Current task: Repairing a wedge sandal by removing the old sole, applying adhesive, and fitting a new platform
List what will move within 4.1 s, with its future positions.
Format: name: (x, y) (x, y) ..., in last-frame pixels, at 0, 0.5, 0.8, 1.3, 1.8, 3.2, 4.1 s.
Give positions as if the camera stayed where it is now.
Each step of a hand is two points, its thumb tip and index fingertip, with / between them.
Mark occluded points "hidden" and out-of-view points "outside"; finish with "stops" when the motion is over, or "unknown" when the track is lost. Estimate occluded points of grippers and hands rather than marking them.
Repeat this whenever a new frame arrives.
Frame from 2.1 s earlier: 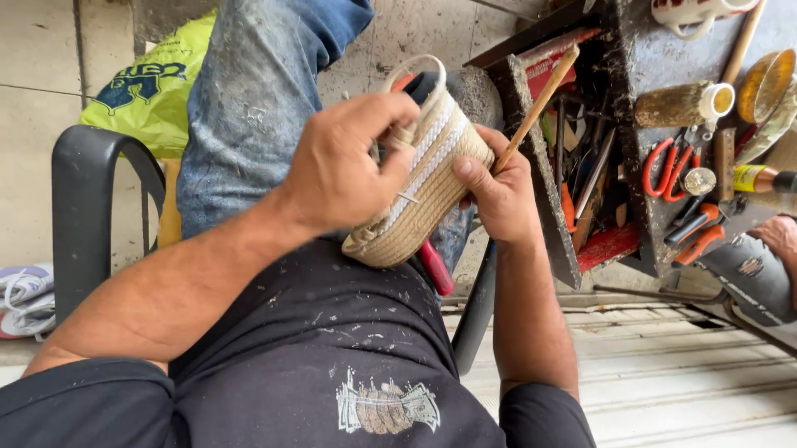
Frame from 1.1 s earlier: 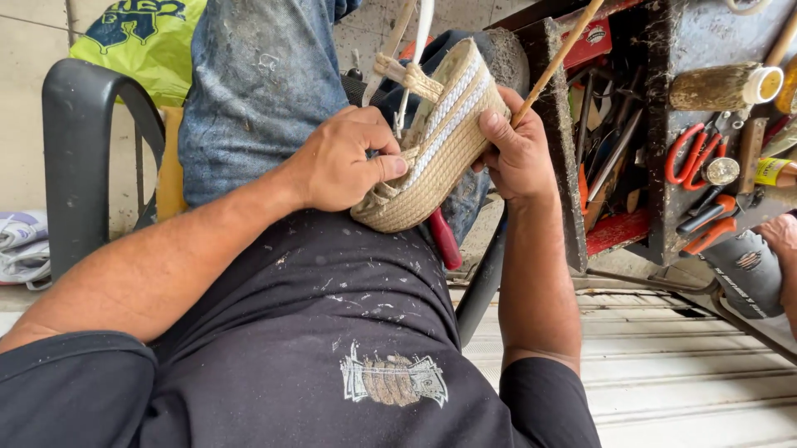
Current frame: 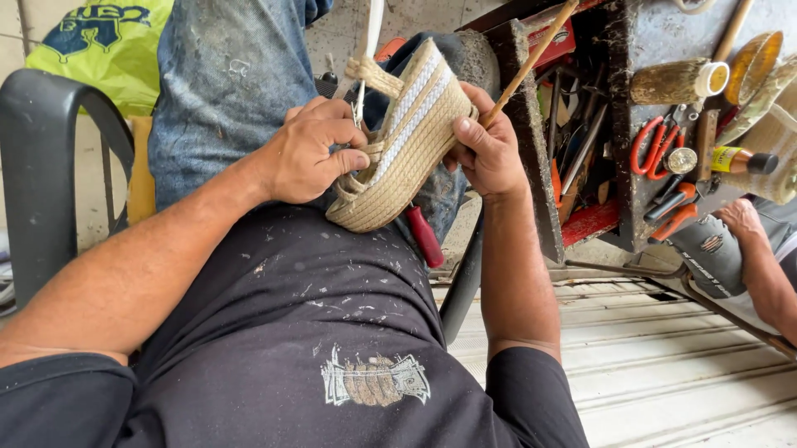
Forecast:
woven jute wedge sandal: (401, 143) (408, 138) (401, 125) (382, 119) (371, 99) (491, 82) (471, 116)
thin wooden stick: (530, 60) (535, 93) (543, 80) (508, 68) (487, 77) (638, 152) (536, 221)
brown rubber sole: hidden hidden hidden (448, 100) hidden hidden (477, 169)
left hand: (364, 160)/(359, 162) (414, 164)/(390, 98) (407, 149)/(406, 100) (392, 132)/(381, 128) (373, 91)/(351, 71) (457, 133)/(456, 54) (407, 150)/(445, 137)
right hand: (458, 122)/(446, 91) (448, 150)/(457, 97) (441, 139)/(457, 77) (428, 115)/(452, 105) (415, 132)/(425, 104) (501, 144)/(559, 77) (453, 205)/(488, 164)

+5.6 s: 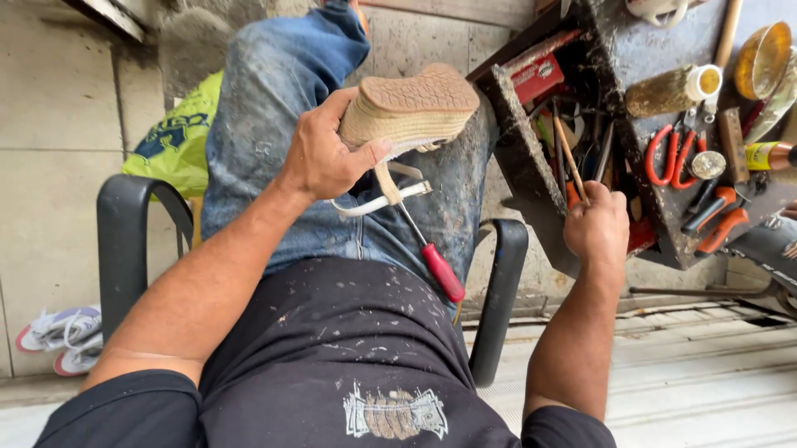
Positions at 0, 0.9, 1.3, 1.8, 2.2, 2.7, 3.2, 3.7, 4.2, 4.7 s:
woven jute wedge sandal: (408, 115) (440, 100) (460, 107) (485, 91) (517, 54) (453, 43) (398, 56) (387, 74) stops
brown rubber sole: (418, 92) (459, 78) (488, 92) (514, 74) (544, 39) (477, 18) (413, 29) (395, 48) (399, 49) (393, 39)
left hand: (387, 145)/(374, 95) (435, 130)/(419, 62) (468, 140)/(474, 94) (477, 123)/(487, 56) (500, 90)/(506, 29) (455, 43)/outside (366, 46)/(354, 2) (348, 80)/(332, 39) (357, 83)/(339, 47) (361, 72)/(340, 57)
right hand: (582, 202)/(586, 187) (473, 128)/(477, 106) (501, 98)/(503, 84) (524, 66)/(537, 48) (552, 17)/(565, 1) (537, 70)/(550, 58) (482, 119)/(494, 107) (478, 134)/(486, 123) (470, 137)/(477, 126) (467, 141)/(473, 128)

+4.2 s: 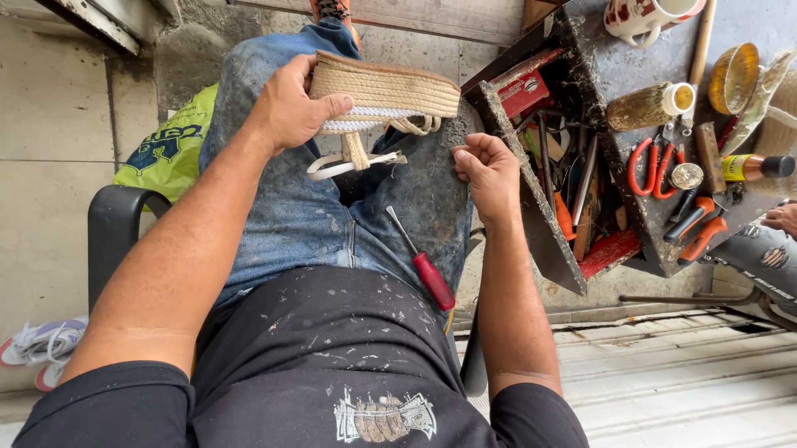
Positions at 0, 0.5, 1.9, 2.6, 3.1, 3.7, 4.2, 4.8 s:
woven jute wedge sandal: (380, 95) (382, 92) (413, 179) (379, 204) (374, 210) (345, 195) (355, 202) (422, 177)
brown rubber sole: (389, 70) (382, 61) hidden (411, 196) (410, 204) (367, 183) (381, 190) (444, 182)
left hand: (348, 102)/(331, 68) (352, 92)/(331, 77) (387, 211)/(386, 159) (402, 185)/(387, 98) (396, 194)/(405, 134) (342, 141)/(339, 116) (356, 148)/(339, 127) (423, 218)/(434, 182)
right hand: (458, 153)/(464, 142) (455, 156)/(461, 144) (406, 224)/(415, 173) (380, 244)/(392, 187) (406, 209)/(413, 163) (391, 255)/(387, 220) (401, 230)/(390, 210) (431, 242)/(450, 192)

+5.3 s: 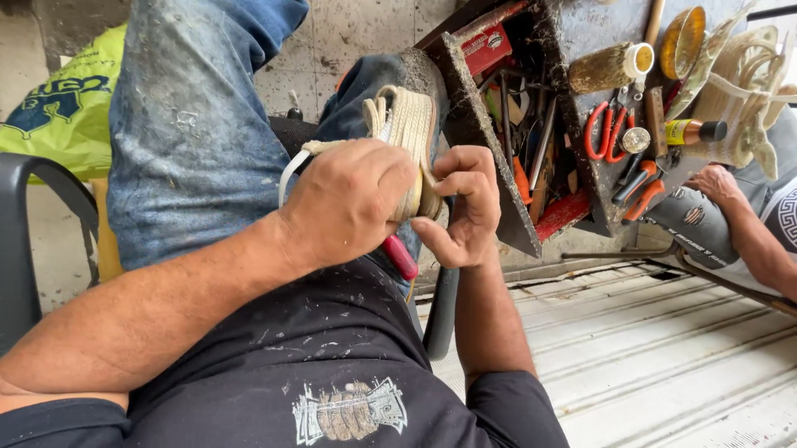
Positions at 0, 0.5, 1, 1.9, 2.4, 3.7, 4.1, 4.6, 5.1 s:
woven jute wedge sandal: (401, 143) (399, 135) (391, 138) (380, 138) (382, 142) (358, 80) (339, 136) (359, 144) (353, 152)
brown rubber sole: (431, 168) (434, 169) (443, 148) (384, 193) (399, 215) (431, 182) (405, 212) (385, 225) (400, 218)
left hand: (403, 199)/(394, 187) (409, 181)/(409, 164) (369, 184)/(386, 174) (360, 185)/(360, 183) (368, 181)/(368, 187) (300, 67)/(341, 25) (266, 173)/(304, 127) (362, 181)/(342, 141) (375, 182)/(402, 112)
right hand: (411, 217)/(441, 189) (446, 178)/(448, 193) (476, 134)/(474, 158) (447, 217)/(429, 206) (402, 163)/(416, 188) (455, 169)/(431, 168) (408, 202)/(418, 218) (368, 166)/(404, 188) (409, 176)/(420, 196)

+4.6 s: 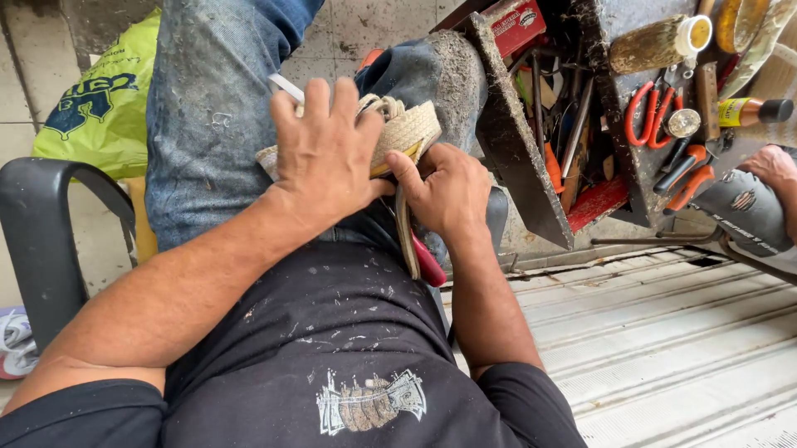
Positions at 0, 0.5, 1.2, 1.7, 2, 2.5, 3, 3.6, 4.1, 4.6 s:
woven jute wedge sandal: (380, 134) (374, 143) (468, 68) (432, 107) (424, 120) (432, 113) (448, 110) (382, 110) (342, 101) (124, 53)
brown rubber sole: (408, 218) (423, 211) (481, 166) (434, 190) (446, 202) (466, 192) (447, 190) (557, 178) (566, 177) (476, 161)
long tan trim strip: hidden hidden hidden hidden hidden hidden hidden (506, 115) (493, 113) (368, 47)
left hand: (384, 173)/(362, 132) (397, 175)/(425, 99) (464, 110)/(473, 60) (443, 168)/(412, 125) (428, 175)/(396, 134) (435, 166)/(404, 128) (429, 165)/(435, 132) (337, 150)/(333, 93) (286, 164)/(275, 89) (48, 109)/(58, 108)
right hand: (390, 157)/(427, 179) (433, 167)/(444, 188) (454, 189)/(480, 211) (423, 211)/(447, 194) (452, 228)/(451, 210) (484, 207)/(480, 204) (438, 193)/(453, 191) (601, 143)/(609, 156) (593, 140)/(609, 140) (493, 111)/(497, 96)

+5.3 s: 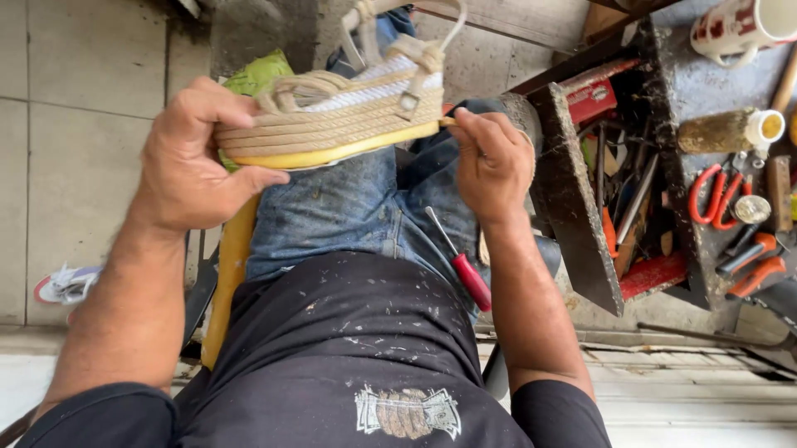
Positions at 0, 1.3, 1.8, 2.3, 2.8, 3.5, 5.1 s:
woven jute wedge sandal: (334, 118) (463, 88) (434, 110) (331, 164) (331, 104) (241, 162) (197, 45)
brown rubber sole: (513, 180) (434, 221) (490, 181) (477, 176) stops
long tan trim strip: (448, 122) (484, 159) (656, 110) (479, 107) (456, 198) (543, 88) (430, 154)
left hand: (286, 171)/(242, 118) (450, 107)/(496, 24) (447, 133)/(528, 52) (350, 148)/(413, 47) (294, 33)/(290, 27) (258, 152)/(299, 68) outside
right hand: (455, 122)/(455, 114) (473, 149)/(466, 153) (734, 164)/(704, 157) (493, 128)/(531, 90) (404, 215)/(416, 217) (746, 136)/(757, 155) (536, 244)/(526, 237)

